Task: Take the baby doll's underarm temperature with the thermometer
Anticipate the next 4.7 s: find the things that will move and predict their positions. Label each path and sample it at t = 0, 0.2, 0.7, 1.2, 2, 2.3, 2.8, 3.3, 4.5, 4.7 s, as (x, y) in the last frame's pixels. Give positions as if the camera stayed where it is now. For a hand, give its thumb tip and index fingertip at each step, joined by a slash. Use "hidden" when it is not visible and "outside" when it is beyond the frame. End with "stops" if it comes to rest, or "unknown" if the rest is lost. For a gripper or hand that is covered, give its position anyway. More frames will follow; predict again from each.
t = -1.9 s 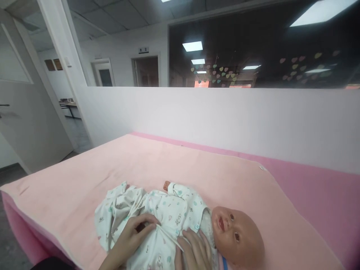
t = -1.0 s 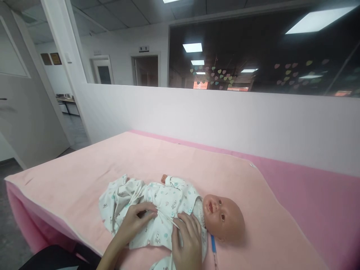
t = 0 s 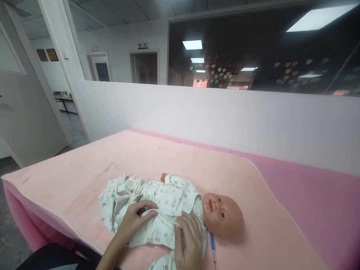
glass thermometer with blue end: (214, 250) (214, 250) (214, 250) (214, 250) (214, 250) (214, 250) (214, 250) (210, 229) hidden hidden
left hand: (155, 211)/(156, 206) (156, 211)/(156, 206) (155, 211)/(157, 207) (155, 211)/(157, 207) (155, 210)/(157, 209) (154, 211)/(152, 214) (163, 209)/(166, 204) (182, 180)/(182, 186) (172, 189)/(176, 183) (173, 188)/(178, 182)
right hand: (180, 227)/(175, 223) (180, 227)/(174, 223) (180, 227)/(175, 225) (180, 227)/(175, 225) (179, 228)/(175, 225) (181, 232)/(176, 227) outside (219, 239)/(214, 230) (220, 207)/(215, 202) (232, 199)/(223, 198)

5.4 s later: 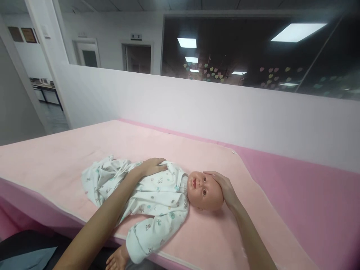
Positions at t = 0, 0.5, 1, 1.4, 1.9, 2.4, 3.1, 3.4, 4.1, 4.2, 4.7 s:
right hand: (212, 172)/(205, 173) (213, 172)/(208, 168) (213, 170)/(207, 168) (213, 172)/(207, 170) (212, 172)/(207, 169) (214, 172)/(209, 168) (213, 172)/(207, 170) (214, 172)/(209, 167) (214, 171)/(208, 169) stops

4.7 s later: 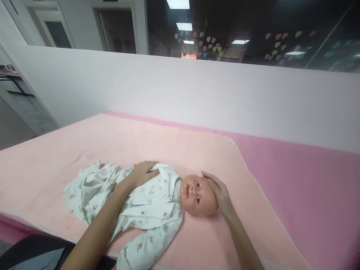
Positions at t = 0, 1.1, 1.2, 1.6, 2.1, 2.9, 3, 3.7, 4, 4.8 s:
glass thermometer with blue end: hidden hidden hidden hidden hidden hidden hidden (167, 194) (164, 215) (195, 224)
left hand: (159, 170)/(162, 164) (159, 170)/(161, 164) (159, 170)/(161, 164) (159, 170)/(162, 164) (159, 170)/(161, 164) (159, 170)/(162, 176) (159, 170)/(160, 177) (139, 209)/(148, 190) (147, 209)/(151, 199) (167, 190)/(174, 185)
right hand: (208, 178)/(203, 173) (209, 178)/(203, 173) (210, 178)/(203, 174) (211, 179)/(205, 172) (209, 178)/(203, 173) (170, 191)/(162, 188) (169, 182)/(164, 181) (191, 213)/(182, 216) (186, 238)/(180, 254) (201, 237)/(205, 254)

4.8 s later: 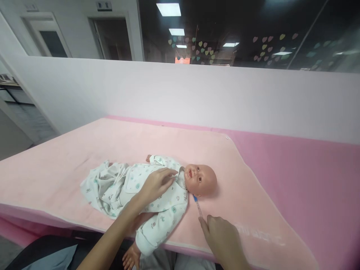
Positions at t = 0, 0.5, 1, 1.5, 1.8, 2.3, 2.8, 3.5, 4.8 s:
left hand: (174, 178)/(179, 174) (170, 172)/(178, 171) (172, 173)/(178, 172) (172, 179)/(175, 182) (170, 179)/(173, 180) (166, 172)/(168, 173) (159, 188)/(164, 184) (158, 187)/(164, 184) (158, 189)/(162, 187)
right hand: (205, 216)/(209, 230) (174, 180)/(174, 181) (176, 179)/(179, 184) (176, 178)/(180, 183) (176, 177)/(179, 182) (174, 179)/(176, 181) (164, 183)/(164, 186) (164, 184)/(165, 187) (163, 187)/(163, 188)

